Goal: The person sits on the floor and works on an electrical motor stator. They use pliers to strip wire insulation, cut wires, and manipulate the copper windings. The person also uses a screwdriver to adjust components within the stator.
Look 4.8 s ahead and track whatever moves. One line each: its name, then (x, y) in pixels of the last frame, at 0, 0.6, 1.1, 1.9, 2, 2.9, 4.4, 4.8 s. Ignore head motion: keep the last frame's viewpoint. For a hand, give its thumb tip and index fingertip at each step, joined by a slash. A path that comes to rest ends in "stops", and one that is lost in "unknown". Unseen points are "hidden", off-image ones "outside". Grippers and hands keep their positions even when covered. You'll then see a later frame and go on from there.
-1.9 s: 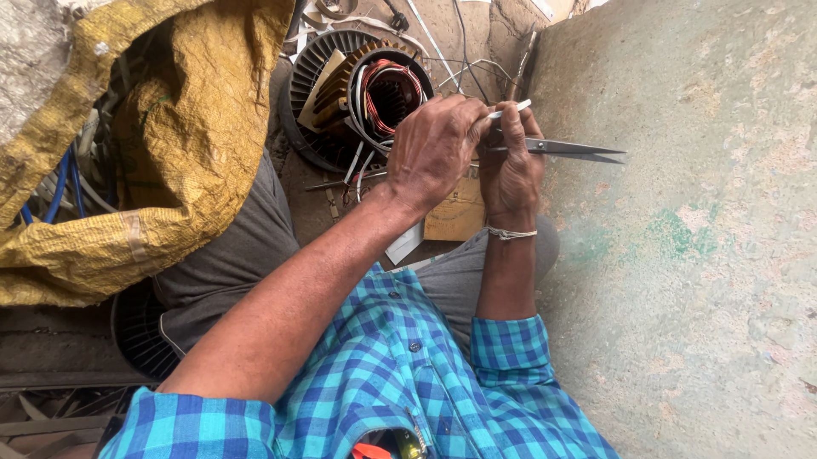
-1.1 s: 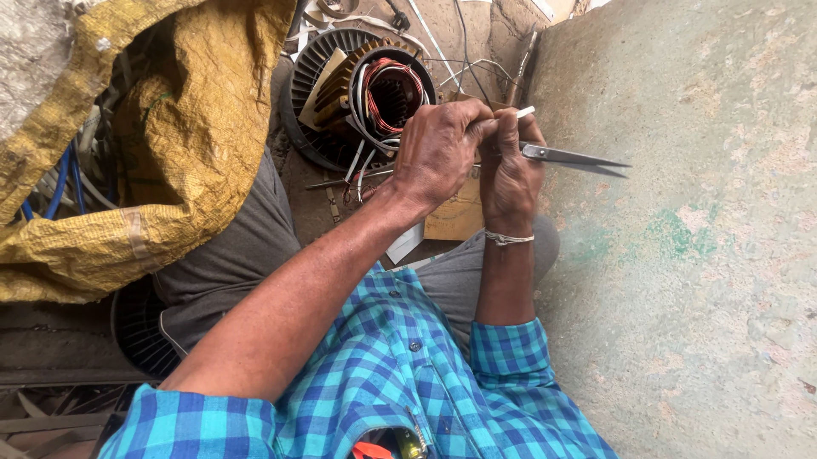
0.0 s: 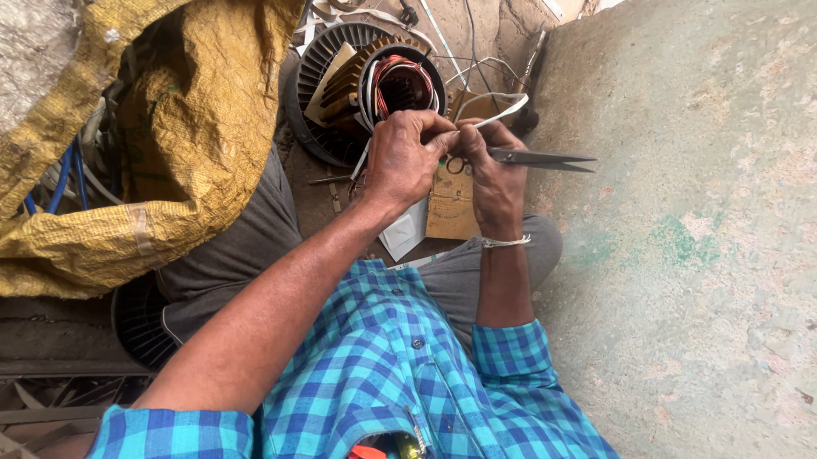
metal scissors: (517, 157) (511, 53) (501, 46) (494, 46) (497, 45) (500, 34) (476, 29) (479, 22)
motor stator with copper windings: (370, 89) (357, 80) (353, 75) stops
long white insulation sleeve: (508, 108) (500, 13) (491, 3) outside outside outside outside outside
left hand: (457, 136)/(457, 136) (424, 65)/(416, 32) (419, 58)/(413, 44) (420, 60)/(412, 45) (421, 59)/(411, 45) (419, 57)/(410, 43) (410, 59)/(408, 42) (409, 57)/(403, 47)
right hand: (467, 128)/(460, 125) (457, 29)/(456, 29) (443, 24)/(445, 22) (440, 20)/(443, 18) (443, 20)/(445, 18) (439, 17)/(440, 18) (421, 30)/(429, 34) (417, 23)/(429, 27)

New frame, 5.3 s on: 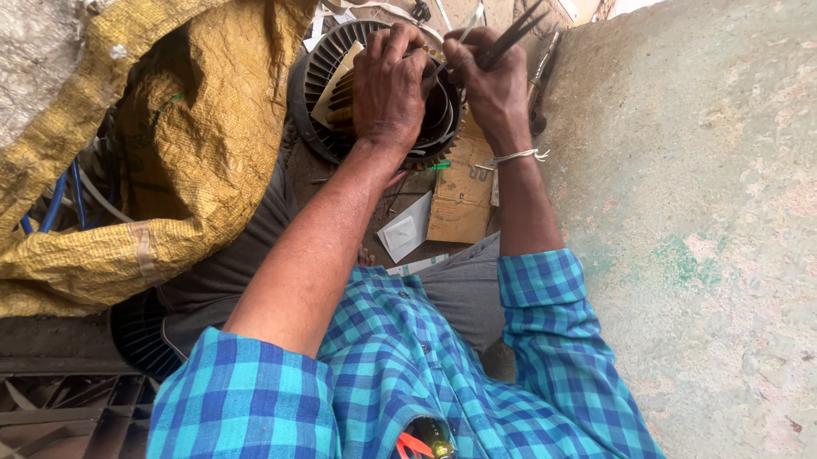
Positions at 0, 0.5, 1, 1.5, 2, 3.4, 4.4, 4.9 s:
metal scissors: (498, 48) (554, 65) (535, 216) (516, 217) (505, 185) (588, 182) (676, 167) (481, 161)
motor stator with copper windings: (374, 94) (375, 96) (391, 103) stops
long white insulation sleeve: (472, 20) (463, 28) (457, 26) (433, 25) (421, 25) (574, 114) (610, 132) (489, 109)
left hand: (429, 75)/(426, 62) (439, 78)/(431, 57) (443, 43)/(442, 12) (443, 47)/(429, 35) (438, 53)/(434, 56) (547, 117)/(542, 117) (493, 82)/(488, 97) unknown
right hand: (445, 48)/(451, 51) (499, 41)/(494, 36) (470, 169)/(472, 161) (432, 213)/(435, 175) (411, 202)/(406, 160) (575, 155)/(552, 129) (650, 125)/(632, 118) (472, 165)/(472, 169)

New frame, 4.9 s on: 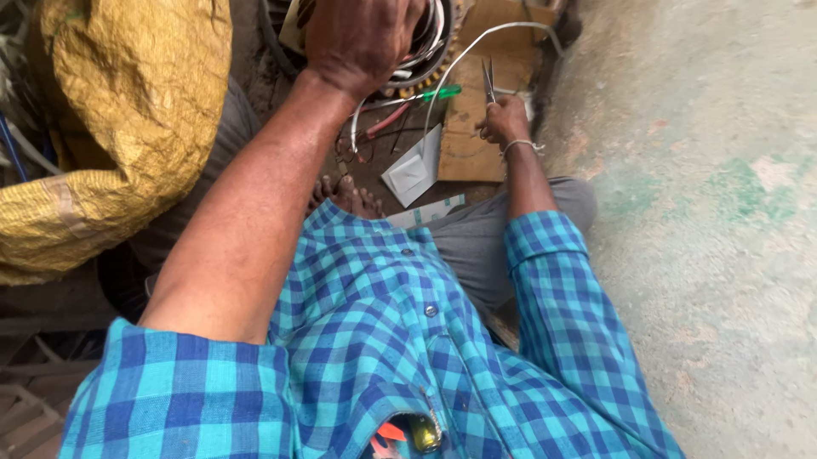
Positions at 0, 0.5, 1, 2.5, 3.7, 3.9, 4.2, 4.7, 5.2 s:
metal scissors: (490, 96) (475, 124) stops
motor stator with copper windings: (367, 24) (370, 19) (368, 10) (361, 34) (388, 5) outside outside (380, 20) (380, 19)
thin black insulation sleeve: hidden hidden hidden hidden hidden outside outside (528, 60) (536, 62)
right hand: (489, 103)/(488, 108) (413, 123)/(424, 125) (500, 53)/(495, 52) (393, 136)/(392, 130) (455, 56)/(449, 60) outside outside (532, 63)/(528, 49) (522, 71)/(518, 65)

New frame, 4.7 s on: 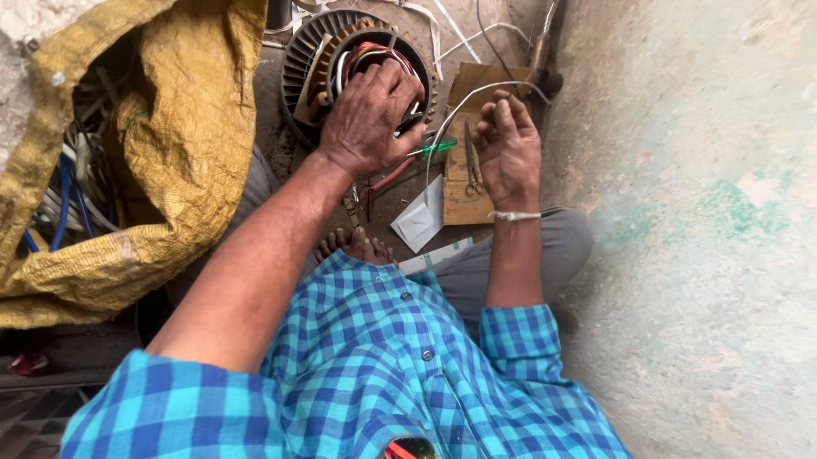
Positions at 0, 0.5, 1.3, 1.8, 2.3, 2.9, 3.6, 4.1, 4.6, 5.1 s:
thin black insulation sleeve: (500, 102) (505, 104) (499, 106) (487, 96) (484, 95) (478, 98) (474, 98) (472, 103) (451, 109) (442, 116)
left hand: (421, 128)/(414, 94) (452, 120)/(438, 117) (442, 118)/(439, 104) (438, 111)/(437, 105) (437, 113)/(435, 107) (436, 113)/(436, 108) (437, 114)/(435, 110) (437, 116)/(434, 109) (435, 111)/(434, 100) (427, 118)/(435, 114)
right hand: (504, 105)/(500, 93) (493, 113)/(489, 108) (483, 115)/(477, 107) (467, 103)/(463, 95) (462, 103)/(459, 95) (457, 106)/(451, 103) (452, 106)/(448, 104) (447, 108)/(445, 110) (447, 116)/(452, 105) (446, 123)/(448, 113)

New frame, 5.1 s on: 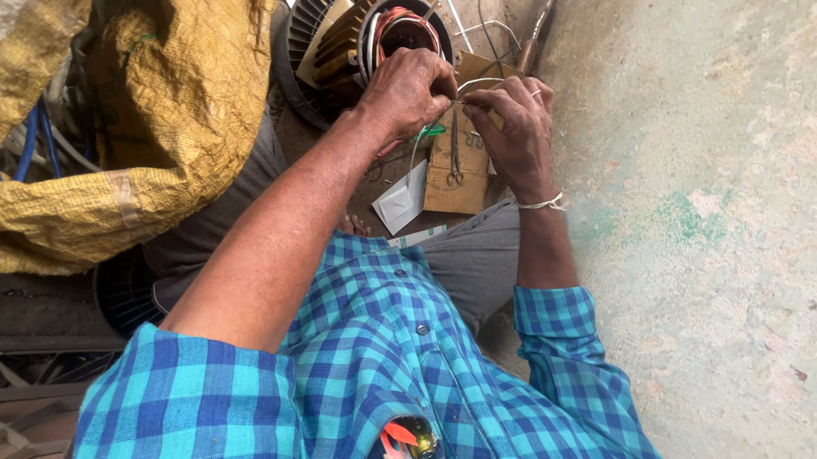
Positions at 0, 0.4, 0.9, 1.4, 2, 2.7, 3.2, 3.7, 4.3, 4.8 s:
metal scissors: (454, 149) (454, 149) (454, 149) (454, 149) (454, 149) (490, 139) (512, 145) (610, 173) (496, 168) (515, 178)
thin black insulation sleeve: (461, 101) (457, 101) (458, 103) (458, 102) (490, 88) (481, 103) (486, 109) (497, 103) (479, 104) (474, 100)
left hand: (443, 101)/(452, 99) (446, 101)/(453, 94) (448, 104)/(454, 96) (448, 103)/(452, 93) (456, 95)/(459, 88) (462, 107)/(467, 97) (472, 112)/(463, 109) (478, 101)/(473, 102) (474, 102)/(469, 100) (471, 103)/(465, 97)
right hand: (466, 108)/(469, 98) (459, 108)/(462, 102) (464, 110)/(468, 104) (467, 111)/(470, 101) (565, 107)/(564, 110) (491, 176)/(495, 174) (548, 192)/(560, 188) (545, 216)/(557, 175) (453, 213)/(453, 166) (449, 213)/(447, 167)

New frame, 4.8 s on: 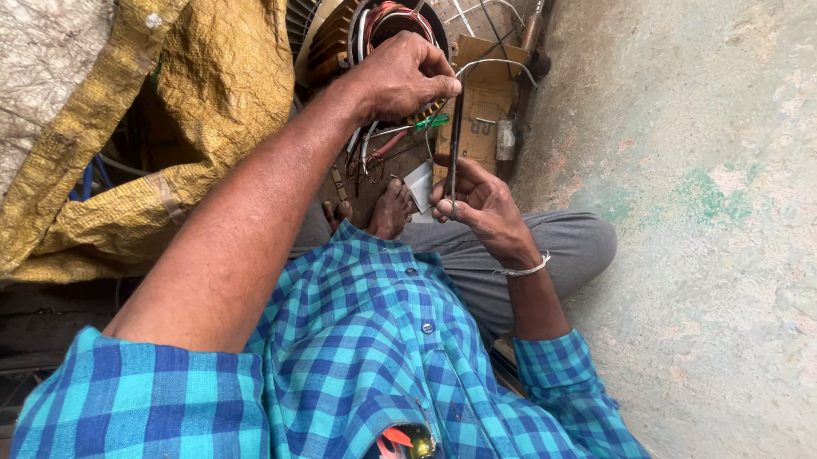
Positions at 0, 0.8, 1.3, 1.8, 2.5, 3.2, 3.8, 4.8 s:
metal scissors: (454, 143) (424, 135) (441, 136) stops
thin black insulation sleeve: hidden hidden hidden hidden (394, 164) (547, 63) (543, 65) (539, 72)
right hand: (440, 206)/(437, 158) (445, 182)/(454, 140) (427, 149)/(444, 138) (368, 179)/(377, 169) (395, 166)/(396, 167) (481, 77)/(480, 70) (471, 82)/(476, 75) (470, 85)/(473, 73)

